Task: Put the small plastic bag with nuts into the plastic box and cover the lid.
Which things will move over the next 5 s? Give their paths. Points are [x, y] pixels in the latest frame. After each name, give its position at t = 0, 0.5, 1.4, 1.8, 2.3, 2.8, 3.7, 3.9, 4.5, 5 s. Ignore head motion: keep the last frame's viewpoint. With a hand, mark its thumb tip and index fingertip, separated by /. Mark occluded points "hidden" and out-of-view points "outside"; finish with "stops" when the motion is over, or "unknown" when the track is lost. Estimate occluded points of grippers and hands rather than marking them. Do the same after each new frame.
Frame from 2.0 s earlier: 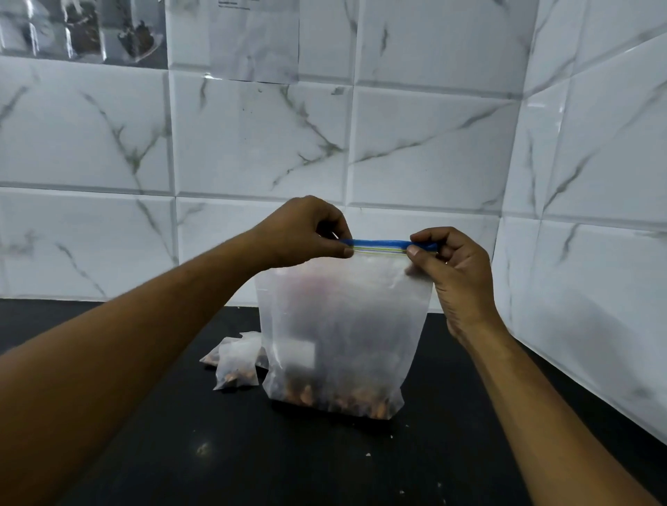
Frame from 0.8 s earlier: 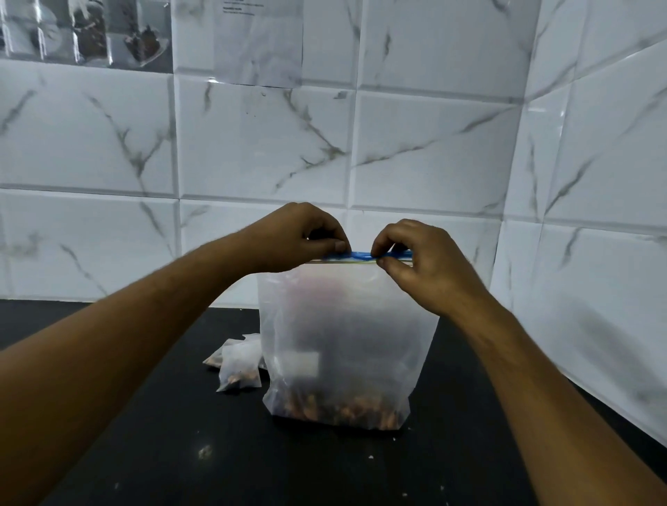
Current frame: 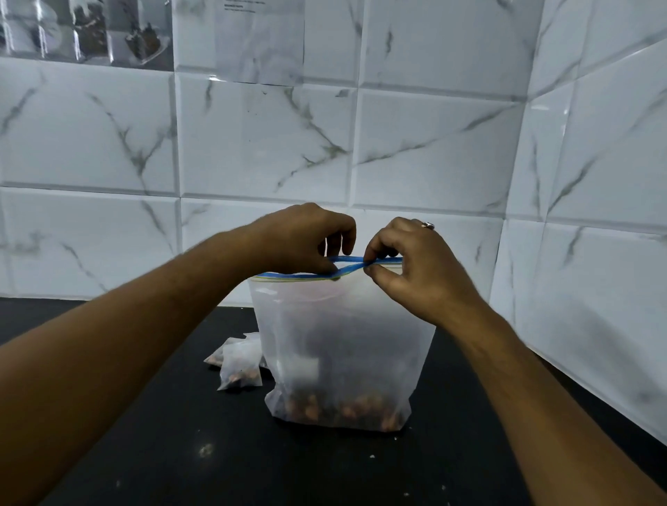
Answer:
left hand: [335, 268]/[345, 254] [346, 245]/[350, 248] [351, 248]/[351, 253] [334, 244]/[357, 253] [356, 251]/[350, 251] [349, 258]/[345, 252] [335, 261]/[326, 257] [334, 254]/[323, 260] [307, 255]/[335, 257] [283, 281]/[277, 271]
right hand: [366, 267]/[364, 263] [376, 262]/[373, 253] [368, 262]/[367, 263] [369, 254]/[369, 251] [361, 250]/[364, 242] [364, 255]/[359, 257] [360, 254]/[359, 251] [363, 250]/[364, 247] [362, 252]/[358, 247] [360, 250]/[355, 246]

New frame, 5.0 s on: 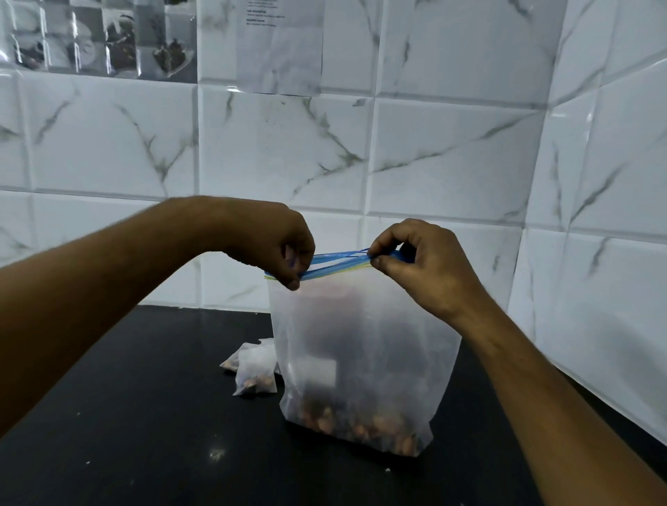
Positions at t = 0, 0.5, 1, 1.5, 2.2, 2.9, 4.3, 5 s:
left hand: [301, 289]/[294, 279] [317, 248]/[319, 246] [301, 269]/[304, 269] [331, 287]/[337, 262] [323, 274]/[336, 252] [311, 253]/[325, 245] [301, 265]/[293, 260] [301, 247]/[306, 234]
right hand: [377, 259]/[372, 255] [367, 253]/[366, 250] [379, 259]/[380, 255] [375, 263]/[370, 263] [348, 268]/[351, 263] [336, 268]/[337, 264] [327, 259]/[325, 266] [332, 252]/[326, 245]

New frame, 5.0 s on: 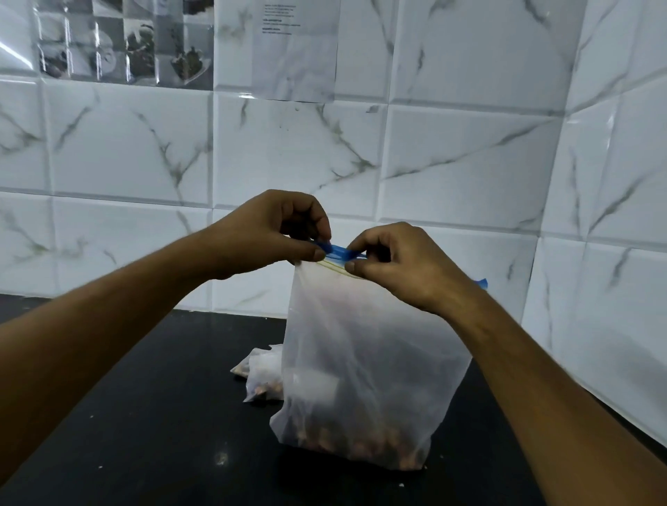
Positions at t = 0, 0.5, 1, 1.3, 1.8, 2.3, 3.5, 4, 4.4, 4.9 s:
large zip bag with blue seal holding nuts: [368, 363] [359, 356] [350, 356] [353, 364] [356, 349] [378, 360] [394, 332] [404, 340] [409, 340] [405, 334]
left hand: [317, 255]/[322, 242] [331, 241]/[327, 246] [332, 243]/[332, 244] [354, 256]/[352, 257] [347, 244]/[342, 249] [310, 265]/[314, 263] [327, 237]/[326, 243] [328, 257]/[328, 262] [340, 254]/[342, 257] [338, 295]/[332, 275]
right hand: [349, 260]/[342, 253] [362, 254]/[359, 254] [375, 261]/[376, 260] [373, 266]/[380, 268] [430, 257]/[431, 259] [465, 265]/[459, 260] [493, 254]/[486, 257] [494, 269]/[488, 271] [441, 264]/[456, 232] [389, 258]/[391, 259]

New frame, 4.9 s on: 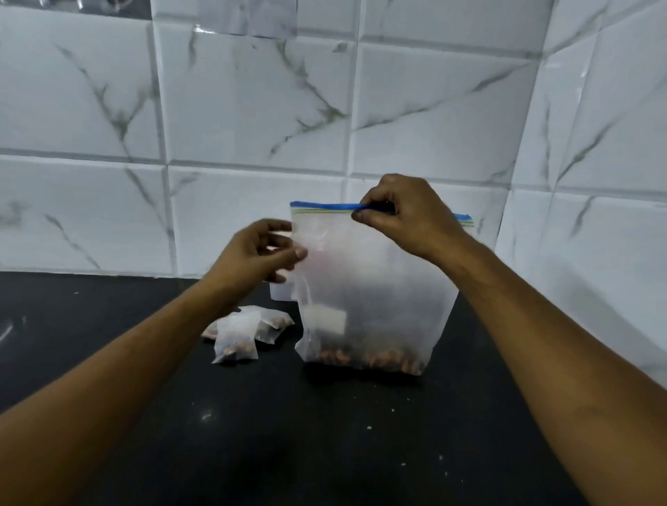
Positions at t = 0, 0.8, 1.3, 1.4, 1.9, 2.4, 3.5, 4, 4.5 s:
large zip bag with blue seal holding nuts: [372, 290] [391, 289] [397, 289] [394, 285] [393, 286] [392, 285] [375, 293] [386, 294] [394, 381]
left hand: [302, 253]/[297, 233] [308, 330]/[313, 336] [308, 343]/[312, 332] [303, 336]/[306, 326] [308, 329]/[302, 322] [295, 319]/[295, 323] [310, 203]/[306, 208] [314, 248]/[313, 241] [297, 393]/[287, 387]
right hand: [355, 212]/[358, 214] [382, 199]/[385, 197] [390, 202]/[393, 200] [395, 199]/[400, 196] [396, 201]/[401, 200] [398, 201]/[404, 196] [434, 223]/[437, 224] [460, 244]/[453, 235] [498, 397]/[497, 400]

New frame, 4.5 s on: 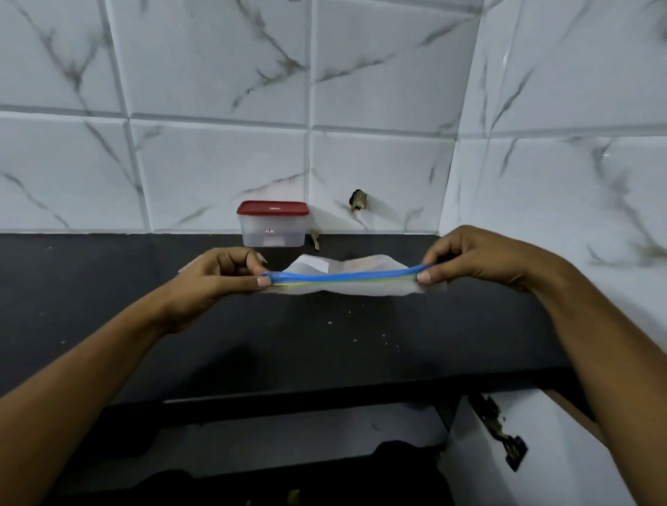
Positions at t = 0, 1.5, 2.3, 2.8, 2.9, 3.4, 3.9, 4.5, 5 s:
large zip bag with blue seal holding nuts: [345, 274] [344, 308] [343, 304] [342, 301] [343, 300] [343, 296] [342, 291] stops
left hand: [270, 288]/[261, 285] [307, 342]/[307, 346] [305, 329]/[307, 328] [312, 319]/[316, 319] [315, 324]/[315, 322] [315, 313]/[317, 310] [315, 311]/[319, 308] [321, 309]/[319, 308] [317, 296]/[316, 295]
right hand: [423, 280]/[422, 283] [374, 346]/[378, 348] [371, 337]/[373, 340] [374, 324]/[364, 330] [379, 326]/[365, 331] [369, 314]/[362, 309] [369, 317]/[369, 318] [363, 317]/[363, 318] [366, 304]/[366, 309]

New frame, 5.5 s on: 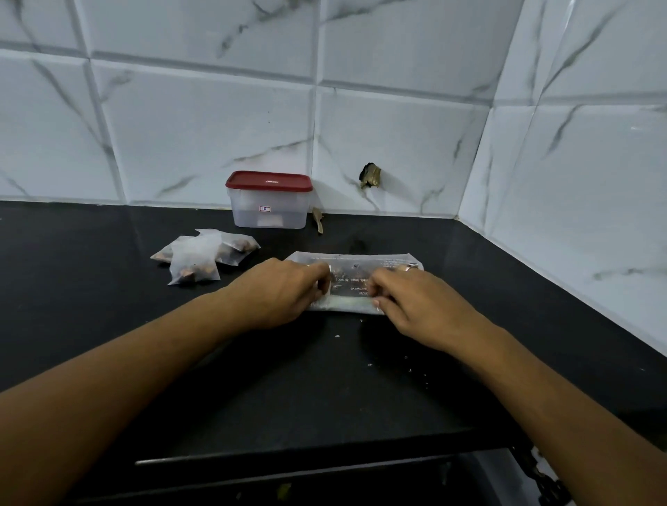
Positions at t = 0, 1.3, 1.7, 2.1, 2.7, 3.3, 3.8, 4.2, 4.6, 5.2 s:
large zip bag with blue seal holding nuts: [351, 283] [351, 277] [348, 268] [341, 242] [334, 274] [335, 289] [332, 300] [332, 298] stops
left hand: [321, 288]/[326, 288] [328, 285]/[329, 276] [321, 265]/[320, 264] [304, 198]/[306, 205] [291, 239]/[297, 240] [291, 258]/[297, 262] [301, 272]/[298, 281] [298, 287]/[294, 288] [299, 275]/[297, 274] [300, 291]/[307, 267]
right hand: [374, 299]/[373, 295] [371, 298]/[368, 290] [383, 271]/[379, 275] [377, 210]/[369, 216] [376, 261]/[371, 255] [372, 271]/[368, 268] [366, 299]/[370, 296] [364, 289]/[365, 290] [368, 284]/[359, 291] [358, 300]/[346, 288]

